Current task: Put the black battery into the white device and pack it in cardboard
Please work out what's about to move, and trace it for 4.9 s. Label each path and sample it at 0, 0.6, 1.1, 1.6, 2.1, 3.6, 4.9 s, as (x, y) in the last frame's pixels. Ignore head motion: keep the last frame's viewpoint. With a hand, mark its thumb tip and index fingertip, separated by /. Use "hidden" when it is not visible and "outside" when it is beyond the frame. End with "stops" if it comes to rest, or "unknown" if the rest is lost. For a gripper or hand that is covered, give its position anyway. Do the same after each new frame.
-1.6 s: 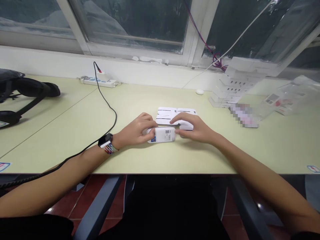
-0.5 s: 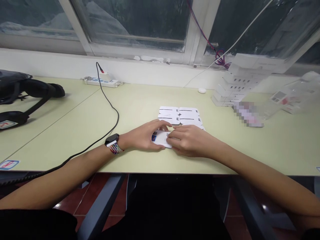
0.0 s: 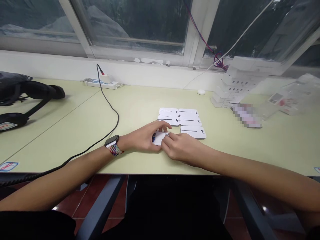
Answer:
white back cover: (162, 138) (162, 138) (163, 138) (189, 116) (191, 120) hidden (189, 121)
black battery: hidden hidden hidden (163, 139) (164, 139) (170, 136) (185, 139)
left hand: (160, 148)/(171, 130) (162, 147)/(171, 130) (163, 150)/(170, 129) (166, 152)/(170, 122) (157, 148)/(164, 128) (159, 150)/(165, 121) (159, 151)/(165, 125)
right hand: (174, 140)/(171, 146) (172, 142)/(168, 146) (175, 141)/(170, 142) (198, 116)/(199, 118) (200, 122)/(199, 116) (167, 135)/(169, 134) (194, 145)/(188, 133)

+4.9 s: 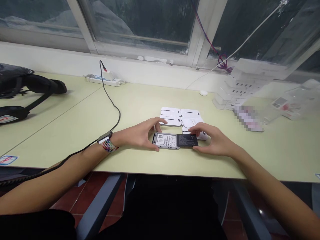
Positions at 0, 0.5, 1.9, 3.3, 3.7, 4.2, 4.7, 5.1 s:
white back cover: (191, 121) (191, 121) (191, 121) (193, 120) (179, 129) (167, 137) stops
black battery: (187, 140) (188, 140) (164, 139) (167, 139) (167, 140) hidden hidden hidden
left hand: (160, 150)/(167, 125) (160, 151)/(167, 125) (161, 148)/(168, 122) (161, 149)/(167, 124) (161, 150)/(168, 121) (162, 150)/(167, 129) (162, 146)/(163, 134) (162, 141)/(162, 135)
right hand: (195, 146)/(190, 134) (196, 147)/(187, 135) (161, 143)/(150, 129) (187, 127)/(184, 123) (177, 125)/(174, 124) (163, 135)/(160, 134) (163, 137)/(161, 138) (162, 137)/(161, 139)

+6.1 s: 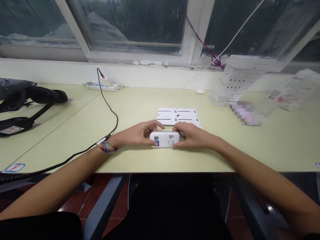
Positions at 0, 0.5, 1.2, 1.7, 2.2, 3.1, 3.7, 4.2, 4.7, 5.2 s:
white pocket device: (165, 139) (166, 137) (167, 135) (166, 136) (163, 137) (167, 105) (168, 111) stops
white pocket device with scuff mark: (167, 121) (167, 121) (167, 121) (167, 121) (167, 121) (167, 121) (169, 129) stops
white pocket device: (167, 112) (167, 112) (167, 112) (167, 112) (167, 112) (167, 112) (169, 120) stops
left hand: (158, 145)/(164, 132) (162, 138)/(163, 141) (161, 140)/(160, 141) (162, 139)/(167, 135) (162, 144)/(170, 130) (174, 111)/(174, 103) (174, 121)/(175, 113) (174, 121)/(174, 114) (169, 113)/(171, 107) (152, 111)/(155, 107)
right hand: (174, 147)/(176, 138) (173, 139)/(176, 142) (174, 141)/(182, 141) (174, 138)/(169, 137) (182, 130)/(177, 124) (179, 120)/(181, 110) (180, 119)/(180, 112) (180, 119)/(180, 112) (189, 109)/(186, 104) (201, 112)/(197, 108)

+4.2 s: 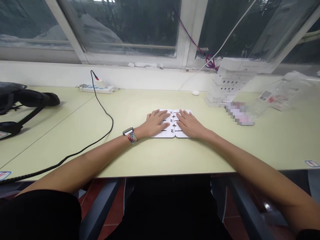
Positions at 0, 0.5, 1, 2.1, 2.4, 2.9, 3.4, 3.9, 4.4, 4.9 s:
left hand: (170, 123)/(170, 115) (164, 115)/(166, 109) (148, 113)/(151, 109) stops
right hand: (176, 121)/(176, 113) (184, 111)/(182, 106) (196, 114)/(193, 109) (197, 113)/(193, 110) (197, 113)/(193, 111) (197, 114)/(193, 111) (198, 114)/(194, 110) stops

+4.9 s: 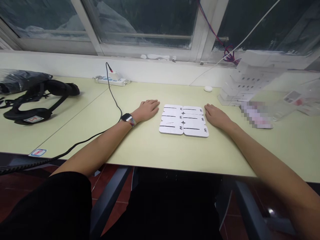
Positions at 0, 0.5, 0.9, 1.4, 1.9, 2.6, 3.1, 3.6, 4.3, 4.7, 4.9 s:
white pocket device: (196, 130) (196, 130) (195, 130) (197, 140) (189, 147) (191, 146) (190, 147) (187, 145) (185, 149) (187, 152) (187, 151)
right hand: (207, 111)/(205, 106) (212, 107)/(209, 106) (195, 133)/(193, 134) (200, 147)/(194, 139) (190, 138)/(188, 140) (202, 153)/(196, 152) (201, 151)/(194, 148) (198, 149)/(195, 150) (198, 154)/(191, 150) (199, 147)/(191, 146) (202, 142)/(197, 142)

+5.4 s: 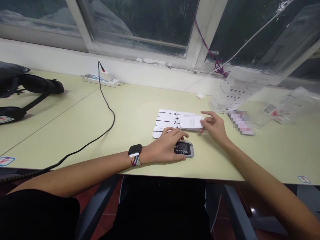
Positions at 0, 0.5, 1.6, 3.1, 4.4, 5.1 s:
white pocket device: (182, 149) (180, 149) (183, 157) stops
black battery: (182, 149) (180, 148) (183, 156) (201, 157) (203, 157) (205, 155)
left hand: (186, 159)/(188, 140) (173, 162)/(182, 139) (173, 169)/(178, 149) (170, 169)/(174, 150) stops
right hand: (200, 120)/(201, 115) (196, 123)/(195, 122) (180, 158)/(175, 160) (208, 164)/(205, 152) (208, 164)/(205, 147) (208, 161)/(211, 145)

